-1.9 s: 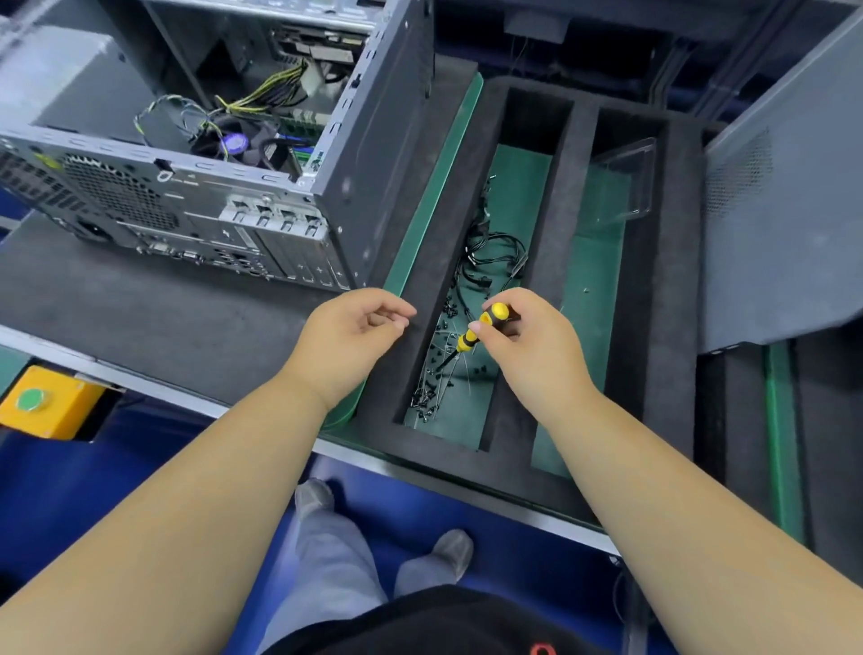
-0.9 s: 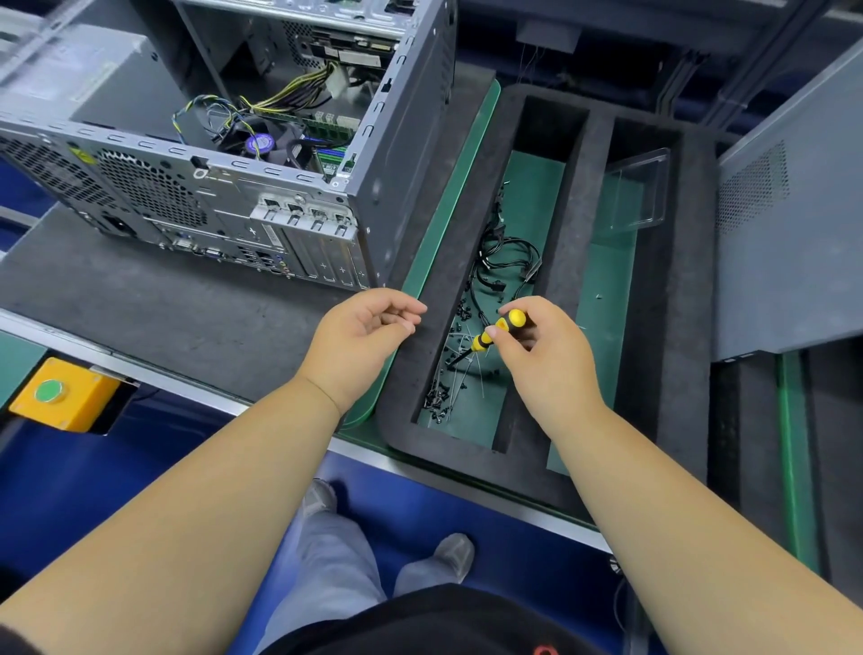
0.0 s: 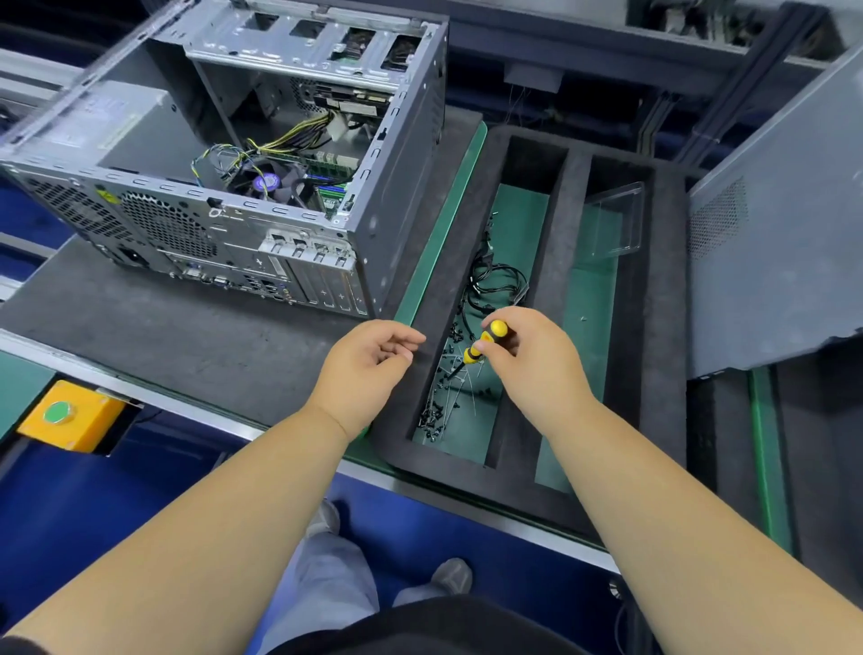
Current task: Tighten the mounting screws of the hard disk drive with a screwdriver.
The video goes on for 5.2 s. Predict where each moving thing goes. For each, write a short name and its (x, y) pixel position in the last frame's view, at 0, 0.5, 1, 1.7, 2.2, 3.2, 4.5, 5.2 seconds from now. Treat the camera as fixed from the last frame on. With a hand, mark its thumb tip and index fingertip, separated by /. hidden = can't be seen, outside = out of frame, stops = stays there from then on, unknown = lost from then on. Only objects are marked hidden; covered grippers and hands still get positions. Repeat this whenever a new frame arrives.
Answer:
yellow and black screwdriver: (479, 348) (480, 348) (591, 261) (700, 103) outside outside outside outside
left hand: (399, 356)/(422, 340) (402, 357)/(423, 340) (450, 316)/(469, 313) (507, 217)/(515, 209) (388, 63)/(394, 60) outside (411, 54)/(407, 39) (412, 55)/(408, 41)
right hand: (482, 341)/(482, 329) (481, 341)/(483, 334) (611, 239)/(615, 229) (757, 59)/(752, 46) outside outside outside outside

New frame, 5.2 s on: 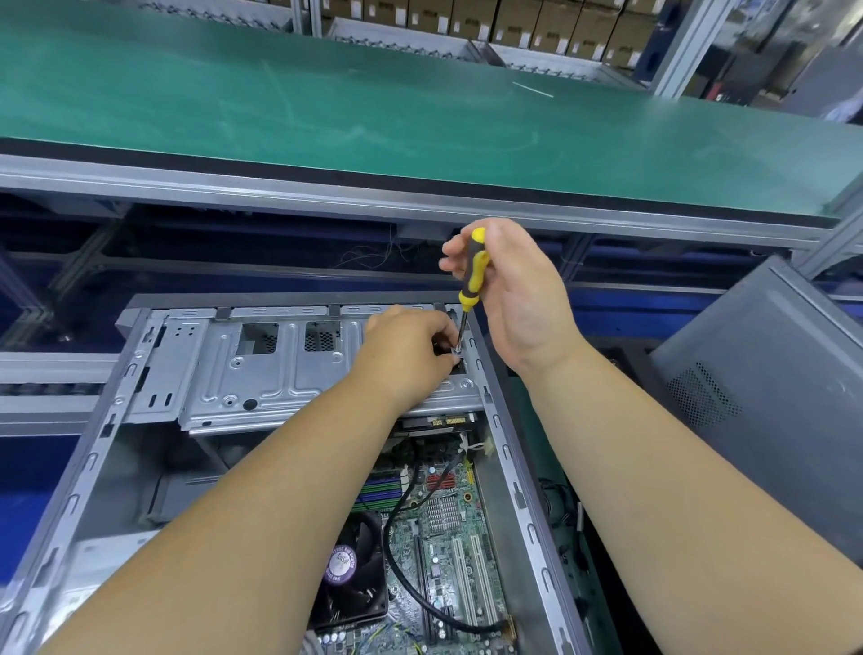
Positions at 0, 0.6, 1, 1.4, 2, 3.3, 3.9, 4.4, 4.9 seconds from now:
right hand: (484, 235)/(462, 242) (461, 242)/(470, 234) (476, 237)/(457, 247) (497, 227)/(464, 243) (495, 227)/(454, 234) (476, 237)/(470, 244) (498, 239)/(465, 237) (502, 239)/(474, 236) (496, 242)/(467, 240)

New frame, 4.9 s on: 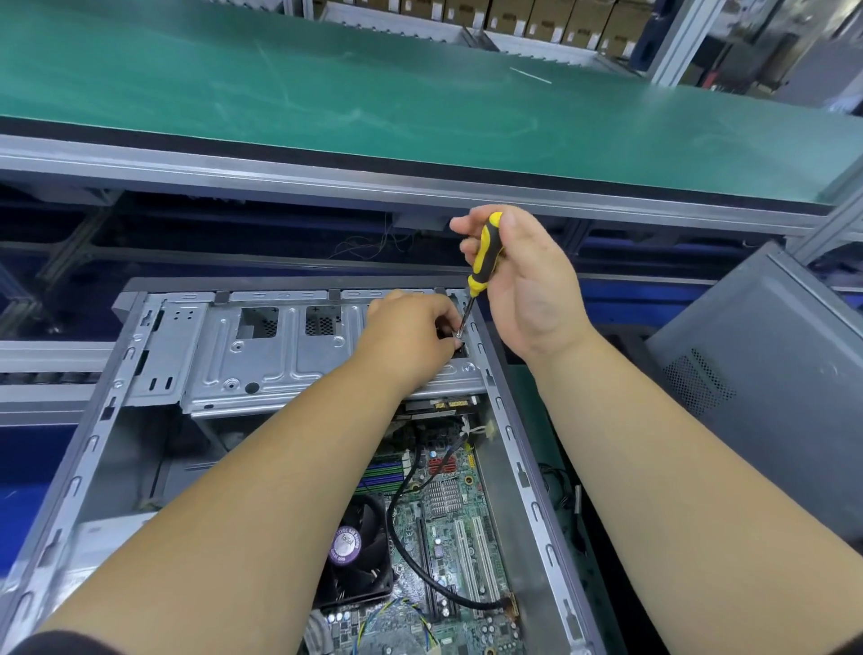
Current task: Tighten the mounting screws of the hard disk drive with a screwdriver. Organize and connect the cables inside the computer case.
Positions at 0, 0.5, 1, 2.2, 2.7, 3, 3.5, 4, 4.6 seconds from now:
yellow and black screwdriver: (484, 261) (486, 261) (494, 267) (532, 234) (635, 366) (709, 448) (717, 566) outside outside
left hand: (461, 332)/(459, 325) (460, 332)/(460, 324) (461, 332)/(460, 325) (457, 329)/(462, 328) (469, 338)/(461, 334) (538, 363)/(542, 347) (625, 521)/(665, 527) outside/(710, 648) outside
right hand: (501, 221)/(472, 219) (501, 220)/(475, 222) (486, 222)/(486, 232) (561, 186)/(555, 201) (634, 359)/(624, 361) (710, 479)/(702, 466) (719, 582)/(723, 584) outside outside/(729, 645)

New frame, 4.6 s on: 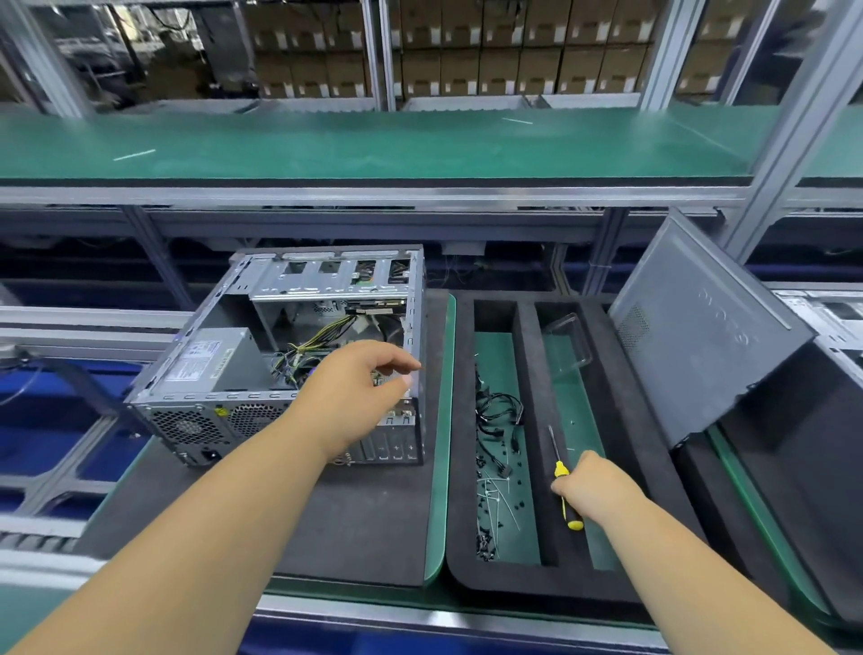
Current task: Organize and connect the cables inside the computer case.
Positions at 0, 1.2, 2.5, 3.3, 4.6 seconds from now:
yellow and black power cable bundle: (324, 334) (324, 334) (350, 326) (345, 321) (343, 321)
left hand: (404, 377)/(420, 367) (230, 311)/(241, 304) (316, 343)/(335, 330) (304, 342)/(322, 338) (301, 342)/(310, 338)
right hand: (565, 485)/(580, 481) (346, 316)/(340, 323) (371, 341)/(375, 339) (377, 333)/(389, 345) (374, 336)/(385, 344)

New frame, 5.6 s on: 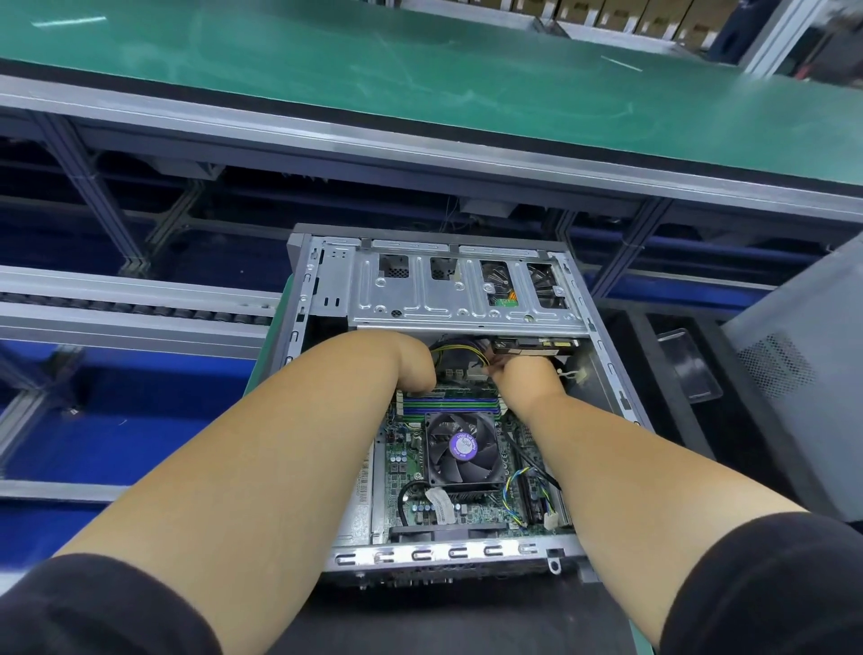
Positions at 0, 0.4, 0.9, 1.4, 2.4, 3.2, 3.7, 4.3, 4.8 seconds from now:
yellow and black power cable bundle: (458, 350) (459, 351) (457, 351) (454, 360) (453, 374) (449, 358) (446, 356) stops
left hand: (417, 378)/(423, 373) (415, 381)/(424, 374) (418, 390)/(419, 380) (449, 373)/(432, 366) (435, 405)/(429, 380) (438, 352)/(434, 359) (432, 358)/(425, 357) (415, 376)/(425, 363) (412, 381)/(413, 373)
right hand: (490, 365)/(496, 367) (497, 368)/(500, 369) (504, 380)/(497, 377) (466, 368)/(475, 387) (458, 364)/(459, 362) (449, 366)/(456, 363) (452, 362)/(451, 354) (448, 369)/(448, 364) (448, 364)/(460, 372)

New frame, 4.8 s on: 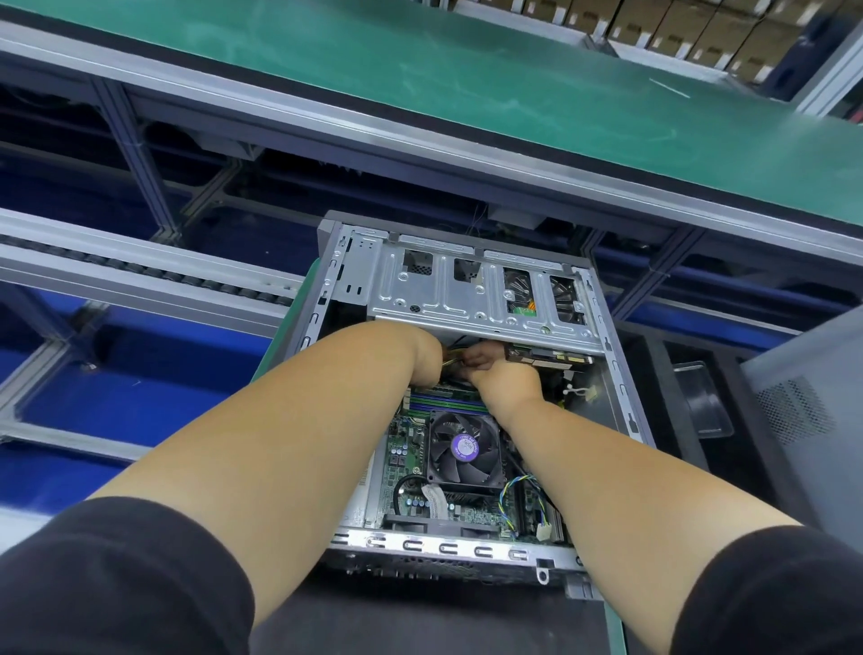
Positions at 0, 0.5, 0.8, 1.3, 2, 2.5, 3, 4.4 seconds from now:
yellow and black power cable bundle: (453, 358) (451, 357) (452, 357) (452, 357) (453, 357) (469, 356) (456, 363) (498, 380)
left hand: (421, 377)/(423, 370) (409, 383)/(418, 373) (408, 381)/(416, 376) (412, 380)/(414, 376) (415, 379)/(417, 375) (435, 384)/(429, 366) (395, 363)/(419, 353) (532, 513)/(519, 506)
right hand: (459, 365)/(469, 375) (465, 367)/(462, 358) (464, 370)/(462, 361) (464, 373)/(462, 364) (467, 370)/(462, 367) (451, 370)/(471, 368) (503, 385)/(498, 403) (527, 379)/(518, 391)

